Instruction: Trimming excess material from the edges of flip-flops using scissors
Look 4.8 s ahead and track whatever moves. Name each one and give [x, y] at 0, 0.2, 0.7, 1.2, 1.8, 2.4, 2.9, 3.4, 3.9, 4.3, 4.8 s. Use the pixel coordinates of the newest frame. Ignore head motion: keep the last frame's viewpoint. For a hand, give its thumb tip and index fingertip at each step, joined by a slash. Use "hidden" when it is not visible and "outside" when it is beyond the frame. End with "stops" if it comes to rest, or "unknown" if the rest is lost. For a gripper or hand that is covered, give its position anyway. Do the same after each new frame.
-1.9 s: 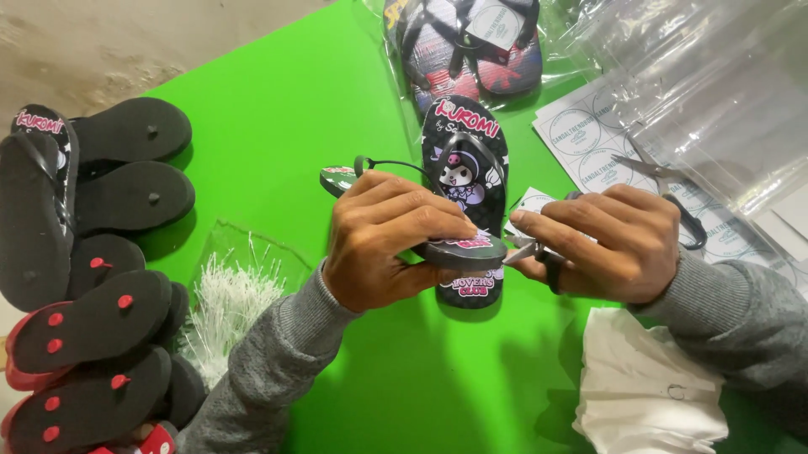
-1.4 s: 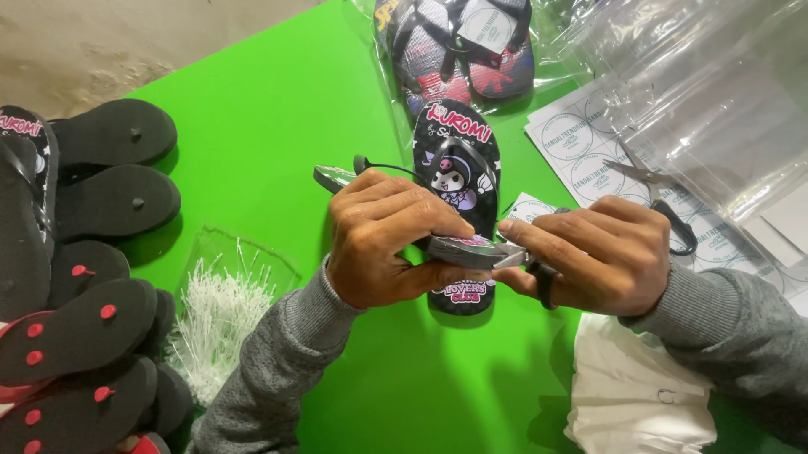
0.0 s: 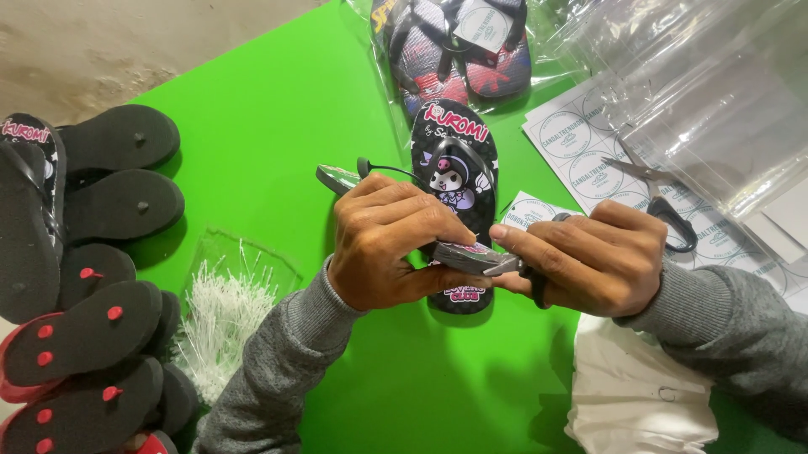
black Kuromi flip-flop: [423, 230] [424, 229] [424, 229] [423, 229] [420, 231] [411, 228] [398, 224] [396, 220] [394, 221] [389, 220] [386, 219]
left hand: [491, 270]/[465, 242] [493, 271]/[469, 248] [493, 272]/[467, 245] [492, 268]/[468, 248] [488, 270]/[467, 250] [491, 268]/[463, 248] [491, 272]/[452, 238] [479, 266]/[416, 225] [484, 268]/[413, 230] [479, 266]/[413, 229] [475, 268]/[415, 233]
right hand: [491, 282]/[497, 228] [487, 289]/[494, 229] [486, 287]/[494, 230] [488, 289]/[494, 235] [489, 293]/[493, 237] [489, 300]/[492, 238] [489, 293]/[496, 237] [483, 300]/[488, 231] [483, 305]/[492, 234] [488, 297]/[498, 239] [493, 307]/[496, 244]

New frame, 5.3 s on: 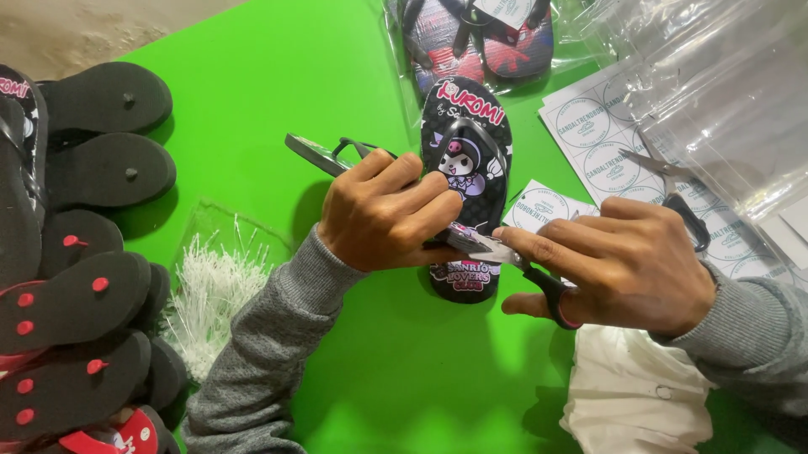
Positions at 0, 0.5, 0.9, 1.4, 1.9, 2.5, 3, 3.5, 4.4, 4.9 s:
black Kuromi flip-flop: [396, 201] [399, 201] [402, 200] [402, 205] [439, 220] [446, 219] [418, 213] [429, 212] [438, 317] [437, 319]
scissors with black and pink handles: [533, 271] [535, 272] [529, 280] [537, 259] [562, 260] [565, 264] [596, 213] [586, 189] [541, 255] [541, 263]
left hand: [488, 257]/[428, 218] [479, 235]/[428, 221] [467, 225]/[430, 223] [485, 247]/[424, 216] [493, 250]/[424, 215] [490, 256]/[421, 214] [492, 227]/[495, 235] [544, 256]/[514, 206] [470, 274]/[450, 234] [473, 272]/[474, 243]
right hand: [499, 309]/[502, 233] [503, 319]/[498, 236] [503, 313]/[499, 241] [502, 287]/[508, 225] [515, 318]/[532, 215] [506, 292]/[537, 220] [556, 264]/[536, 187] [548, 214]/[541, 174] [516, 310]/[528, 243] [522, 308]/[531, 244]

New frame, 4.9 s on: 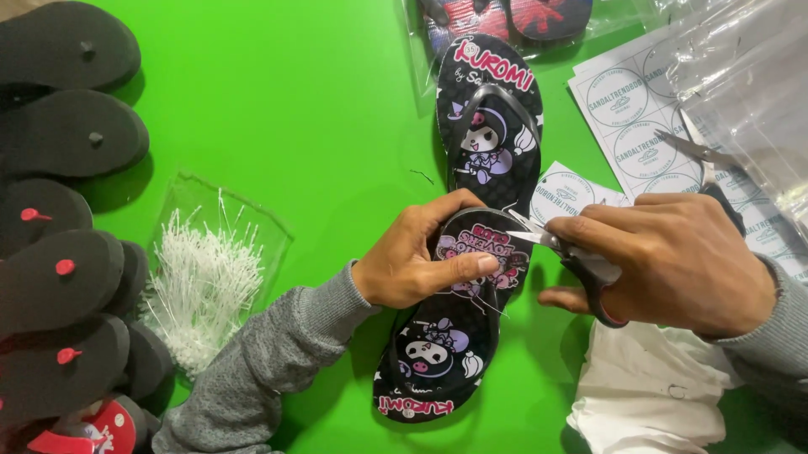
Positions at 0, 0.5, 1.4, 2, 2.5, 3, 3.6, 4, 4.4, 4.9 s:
black Kuromi flip-flop: [452, 315] [453, 314] [449, 320] [446, 322] [444, 324] [440, 327] stops
scissors with black and pink handles: [566, 255] [568, 253] [565, 251] [562, 254] [560, 255] [557, 262] [557, 267] [557, 268] [558, 271] [570, 251]
left hand: [494, 267]/[495, 232] [495, 266]/[498, 235] [498, 274]/[501, 241] [500, 279]/[504, 247] [500, 285]/[505, 250] [501, 292]/[505, 257] [503, 299]/[500, 270] [503, 301]/[495, 272] [503, 303]/[500, 273] [502, 304]/[507, 268]
right hand: [541, 303]/[556, 233] [548, 296]/[556, 228] [551, 278]/[553, 222] [548, 290]/[547, 223] [551, 285]/[549, 227] [546, 299]/[545, 238] [546, 309]/[539, 243] [543, 312]/[537, 242] [542, 318]/[536, 241] [546, 302]/[540, 231]

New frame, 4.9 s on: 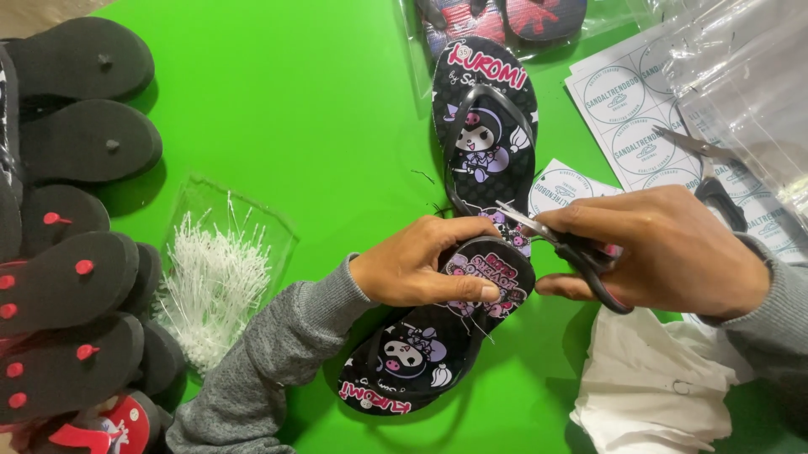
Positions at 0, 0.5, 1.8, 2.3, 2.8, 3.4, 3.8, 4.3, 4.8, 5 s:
black Kuromi flip-flop: [438, 325] [438, 307] [438, 309] [438, 309] [438, 310] [439, 319] [438, 321] [445, 300] [457, 287] [460, 288]
scissors with black and pink handles: [566, 246] [561, 252] [558, 249] [557, 245] [557, 244] [562, 253] [563, 256] [568, 227] [573, 260] [552, 262]
left hand: [497, 297]/[503, 263] [485, 264]/[485, 234] [484, 262]/[484, 231] [483, 261]/[485, 230] [483, 260]/[483, 229] [494, 281]/[504, 249] [494, 283]/[502, 253] [477, 241]/[482, 212] [470, 208]/[470, 192] [474, 210]/[474, 190]
right hand: [544, 297]/[536, 227] [537, 309]/[538, 244] [538, 278]/[544, 219] [542, 268]/[551, 221] [542, 264]/[552, 222] [546, 300]/[537, 234] [552, 289]/[542, 233] [545, 267]/[550, 205] [519, 288]/[529, 247] [508, 268]/[521, 249]

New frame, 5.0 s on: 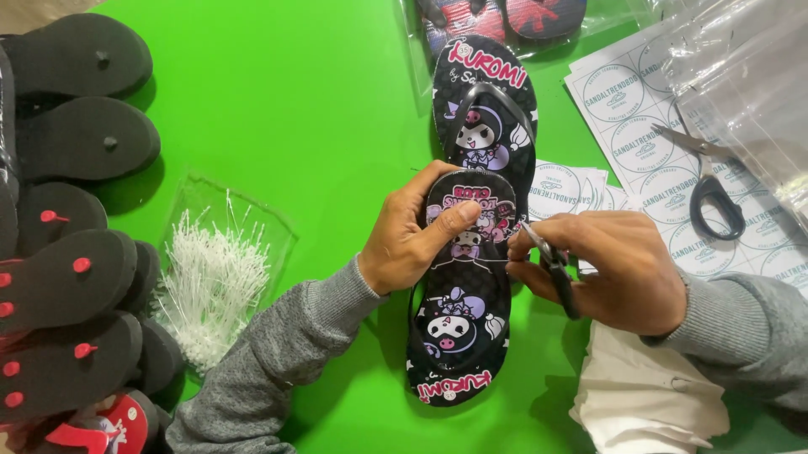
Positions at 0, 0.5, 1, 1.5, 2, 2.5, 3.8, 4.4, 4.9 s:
black Kuromi flip-flop: [461, 288] [460, 287] [461, 286] [463, 288] [457, 283] [478, 313] [496, 287] [500, 201] [463, 180]
scissors with black and pink handles: [553, 262] [582, 245] [560, 263] [550, 268] [561, 254] [580, 203] [629, 181] [707, 131] [677, 146]
left hand: [475, 210]/[476, 190] [466, 203]/[470, 192] [464, 199]/[467, 193] [466, 203]/[471, 193] [459, 197]/[462, 191] [499, 247]/[510, 204] [456, 215]/[479, 192] [436, 216]/[469, 176] [474, 235]/[468, 173]
right hand: [509, 269]/[522, 249] [559, 289]/[542, 256] [518, 279]/[528, 256] [512, 272]/[520, 257] [524, 262]/[529, 245] [533, 250]/[540, 206] [569, 215]/[582, 179] [641, 147]/[659, 123] [615, 157]/[642, 133]

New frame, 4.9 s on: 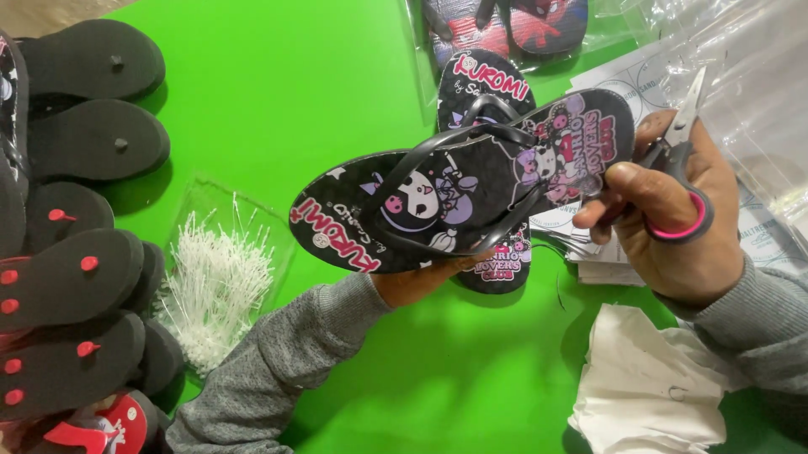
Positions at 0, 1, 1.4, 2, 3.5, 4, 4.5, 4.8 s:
black Kuromi flip-flop: [465, 187] [415, 189] [379, 192] [373, 164] [380, 161] [363, 164] [365, 166] [368, 160]
scissors with black and pink handles: [672, 158] [604, 193] [578, 229] [538, 257] stops
left hand: [474, 241]/[469, 180] [475, 251]/[479, 222] [445, 237]/[431, 176] [410, 217]/[409, 160] [455, 245]/[411, 158] [460, 246]/[417, 157] [463, 247]/[438, 182] [463, 245]/[418, 173]
right hand: [613, 167]/[638, 145] [558, 223]/[566, 172] [531, 247]/[547, 194] [511, 266]/[525, 228] [505, 266]/[520, 223] [502, 273]/[517, 224] [497, 274]/[518, 222] [502, 267]/[519, 225]

